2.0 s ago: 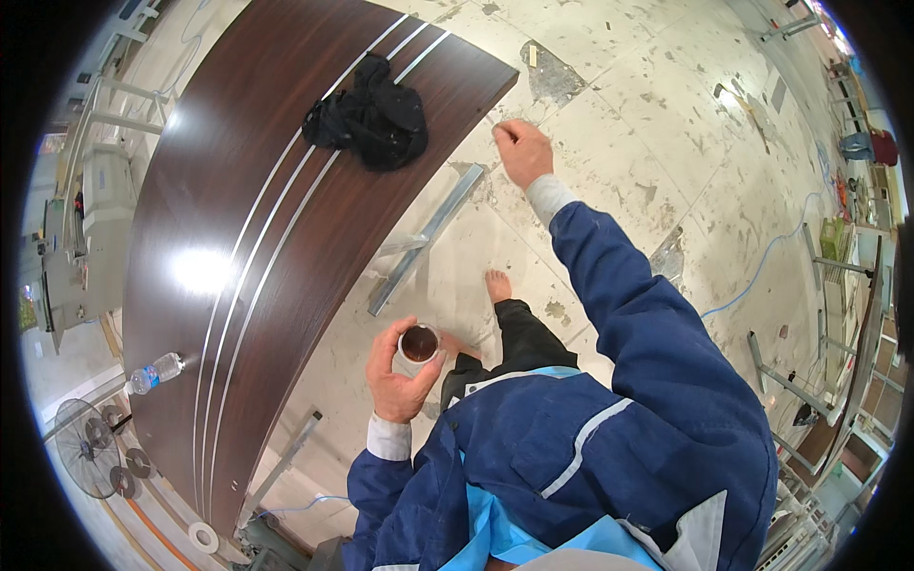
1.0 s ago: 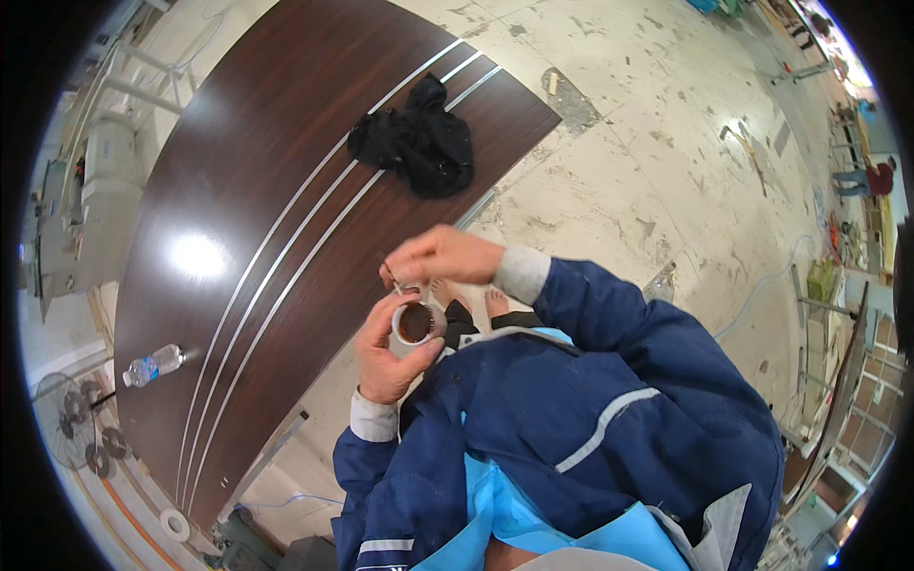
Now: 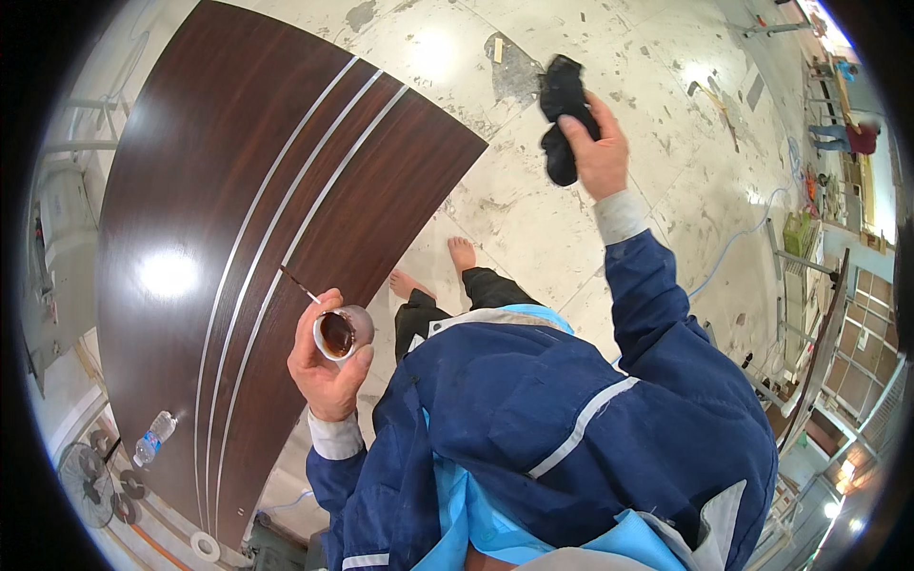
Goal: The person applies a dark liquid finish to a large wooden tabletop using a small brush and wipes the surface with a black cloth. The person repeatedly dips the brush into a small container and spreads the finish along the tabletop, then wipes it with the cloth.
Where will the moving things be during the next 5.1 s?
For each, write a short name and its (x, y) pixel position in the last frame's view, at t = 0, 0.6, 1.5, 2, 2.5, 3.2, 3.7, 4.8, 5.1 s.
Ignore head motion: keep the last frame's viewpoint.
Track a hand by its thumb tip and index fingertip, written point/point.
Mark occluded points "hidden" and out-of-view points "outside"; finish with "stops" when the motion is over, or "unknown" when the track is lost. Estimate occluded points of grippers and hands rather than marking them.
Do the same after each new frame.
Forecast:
small white cup of dark finish: (341, 333) (337, 351) (298, 474) (337, 483) (407, 416) (433, 307) (436, 290) (456, 267) (486, 245)
small thin brush: (300, 285) (287, 313) (258, 457) (306, 462) (390, 362) (501, 159) (497, 157) (511, 170) (527, 230)
black cloth: (564, 114) (507, 130) (311, 373) (237, 399) stops
left hand: (367, 350)/(332, 299) (363, 365)/(319, 317) (315, 483)/(281, 451) (355, 495)/(325, 463) (421, 434)/(410, 394) (449, 329)/(430, 278) (449, 313)/(433, 261) (468, 282)/(449, 238) (494, 259)/(480, 221)
right hand: (563, 117)/(578, 90) (507, 163)/(516, 136) (325, 392)/(316, 378) (308, 453)/(301, 441) (402, 376)/(386, 370) (513, 175)/(515, 173) (508, 172)/(512, 170) (531, 186)/(531, 184) (541, 235)/(532, 225)

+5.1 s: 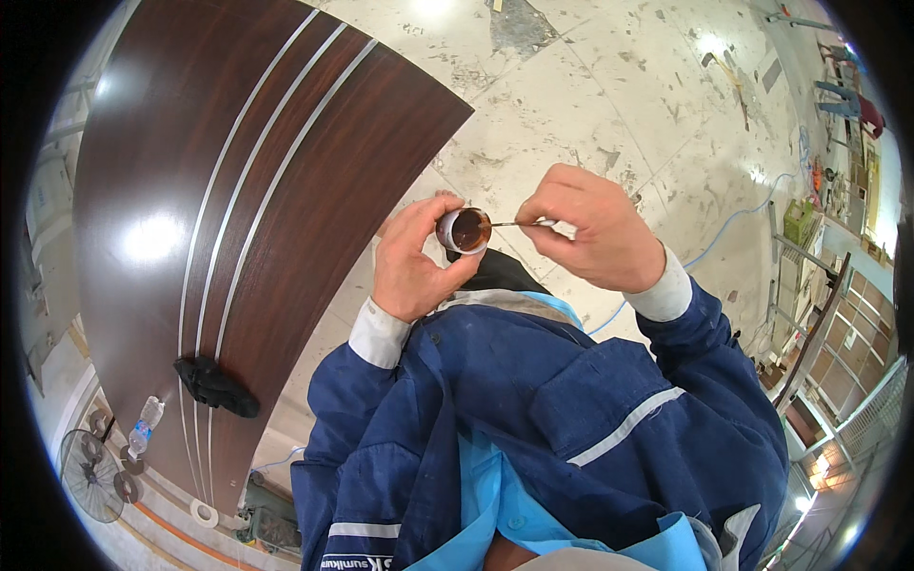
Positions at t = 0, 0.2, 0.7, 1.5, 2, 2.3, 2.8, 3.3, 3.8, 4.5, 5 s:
small white cup of dark finish: (466, 231) (472, 226) (452, 218) (456, 246) (455, 247) (455, 247) (449, 248) (429, 257) (437, 262) (352, 408) (336, 451)
small thin brush: (514, 224) (491, 224) (516, 183) (490, 117) (490, 117) (489, 116) (490, 119) (496, 123) (475, 137) (362, 301) (389, 216)
right hand: (532, 229)/(521, 219) (513, 227)/(504, 218) (545, 195)/(546, 189) (509, 130)/(510, 125) (508, 130)/(511, 125) (508, 130)/(511, 126) (508, 134)/(511, 130) (505, 145)/(498, 143) (473, 155)/(466, 154) (373, 317)/(373, 306) (393, 237)/(400, 228)

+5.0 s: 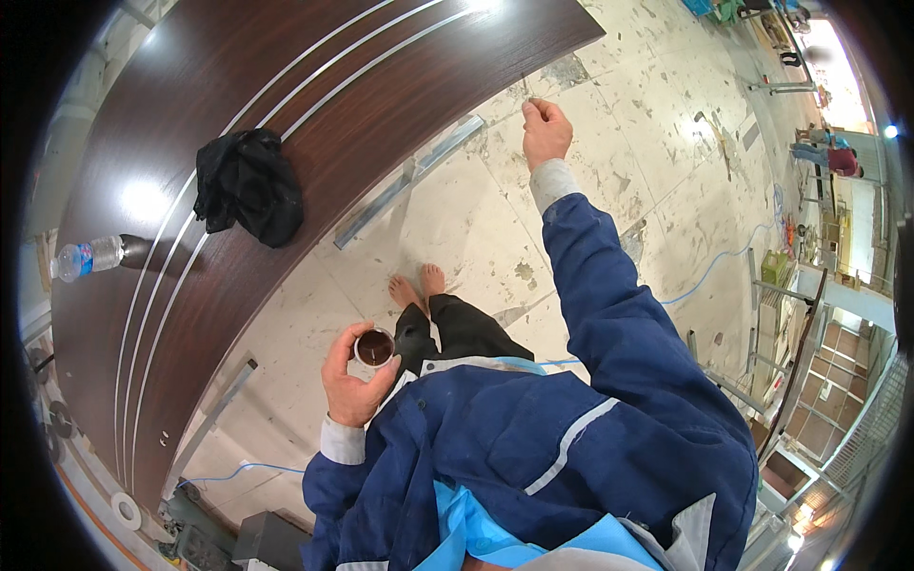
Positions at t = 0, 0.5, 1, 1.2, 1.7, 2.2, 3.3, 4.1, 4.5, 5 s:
small white cup of dark finish: (374, 350) (386, 345) (381, 349) (365, 364) (330, 409) (320, 421) (296, 434) (304, 429) (303, 427) (266, 454)
small thin brush: (526, 86) (481, 113) (415, 169) (409, 171) (358, 214) (338, 238) (302, 274) (348, 225) (290, 284) (282, 298)
left hand: (394, 361)/(368, 325) (405, 359)/(377, 320) (400, 361)/(375, 323) (382, 378)/(359, 341) (346, 421)/(324, 388) (336, 433)/(313, 401) (312, 445)/(288, 416) (319, 440)/(297, 411) (316, 437)/(294, 407) (279, 464)/(259, 438)
right hand: (525, 102)/(525, 103) (482, 127)/(483, 123) (428, 188)/(428, 182) (413, 187)/(414, 183) (378, 220)/(379, 214) (359, 242)/(360, 236) (309, 281)/(312, 274) (351, 239)/(358, 228) (302, 295)/(303, 286) (287, 311)/(289, 302)

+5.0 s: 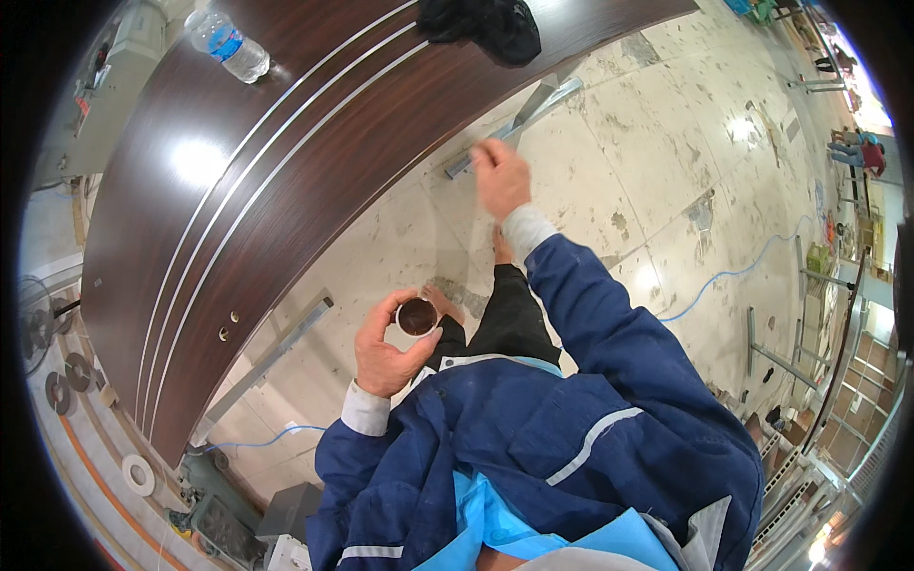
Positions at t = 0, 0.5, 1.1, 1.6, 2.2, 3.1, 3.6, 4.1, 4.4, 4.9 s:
small white cup of dark finish: (417, 318) (373, 340) (386, 309) (388, 294) (413, 306) (408, 331) (387, 336) (368, 350) (362, 355) (360, 358)
small thin brush: (470, 140) (483, 135) (392, 309) (421, 255) (463, 147) (465, 153) (398, 197) (384, 214) (420, 181) (345, 249)
left hand: (434, 333)/(413, 293) (389, 354)/(369, 319) (398, 323)/(375, 291) (405, 307)/(379, 276) (428, 317)/(406, 287) (423, 340)/(400, 309) (403, 345)/(378, 316) (384, 359)/(358, 331) (377, 364)/(352, 337) (376, 367)/(351, 341)
right hand: (474, 153)/(476, 146) (480, 147)/(484, 140) (404, 307)/(402, 304) (446, 258)/(443, 249) (471, 159)/(474, 157) (473, 159)/(476, 155) (413, 204)/(418, 197) (396, 222)/(400, 215) (424, 198)/(430, 193) (362, 255)/(368, 249)

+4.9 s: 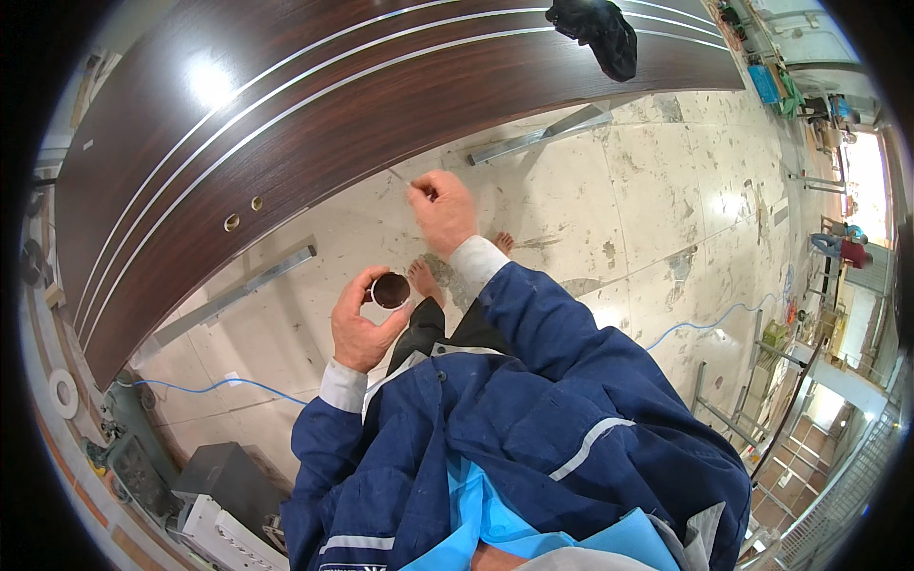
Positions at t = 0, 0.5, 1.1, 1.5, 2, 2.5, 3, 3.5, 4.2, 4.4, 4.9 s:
small white cup of dark finish: (390, 291) (426, 281) (487, 242) (524, 206) (540, 193) (377, 247) (263, 334) (339, 361) (268, 194) (244, 176) (273, 336)
small thin brush: (400, 177) (498, 154) (470, 180) (501, 152) (522, 140) (374, 183) (248, 269) (341, 292) (386, 170) (456, 152) (385, 185)
black cloth: (597, 33) (597, 33) (597, 33) (544, 61) (686, 81) (406, 145) (247, 148) stops
left hand: (406, 305)/(385, 269) (438, 303)/(427, 258) (497, 272)/(487, 217) (539, 229)/(520, 182) (552, 216)/(538, 171) (383, 278)/(385, 218) (276, 358)/(267, 300) (346, 387)/(345, 337) (281, 212)/(265, 172) (257, 192)/(241, 156) (286, 352)/(269, 310)
right hand: (417, 188)/(423, 184) (508, 164)/(506, 160) (559, 50)/(569, 42) (537, 59)/(533, 50) (686, 84)/(689, 83) (420, 167)/(420, 142) (271, 239)/(264, 229) (350, 302)/(335, 294) (403, 183)/(409, 176) (449, 161)/(456, 158) (387, 197)/(392, 191)

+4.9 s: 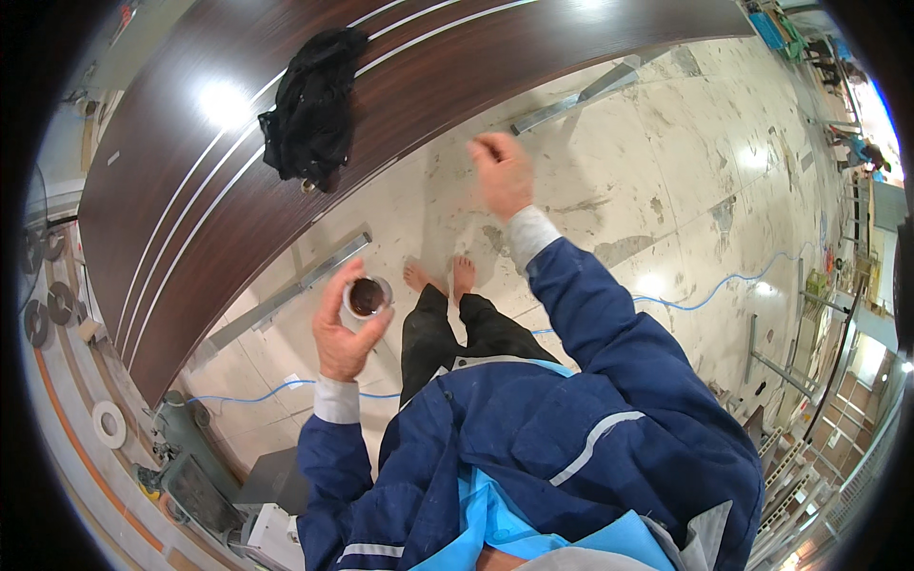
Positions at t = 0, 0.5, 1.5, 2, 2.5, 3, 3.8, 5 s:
small white cup of dark finish: (367, 298) (378, 328) (331, 318) (331, 327) (354, 329) (354, 332) (328, 354) (319, 374)
small thin brush: (467, 137) (463, 128) (350, 325) (431, 180) (478, 131) (420, 164) (363, 196) (346, 211)
left hand: (384, 313)/(360, 270) (393, 343)/(374, 303) (341, 333)/(325, 299) (344, 343)/(331, 309) (368, 342)/(354, 309) (366, 344)/(352, 310) (341, 367)/(326, 335) (334, 385)/(316, 354)
right hand: (472, 148)/(474, 143) (457, 150)/(462, 147) (358, 327)/(357, 324) (435, 206)/(441, 200) (482, 147)/(489, 144) (434, 178)/(441, 171) (385, 205)/(392, 201) (346, 231)/(354, 225)

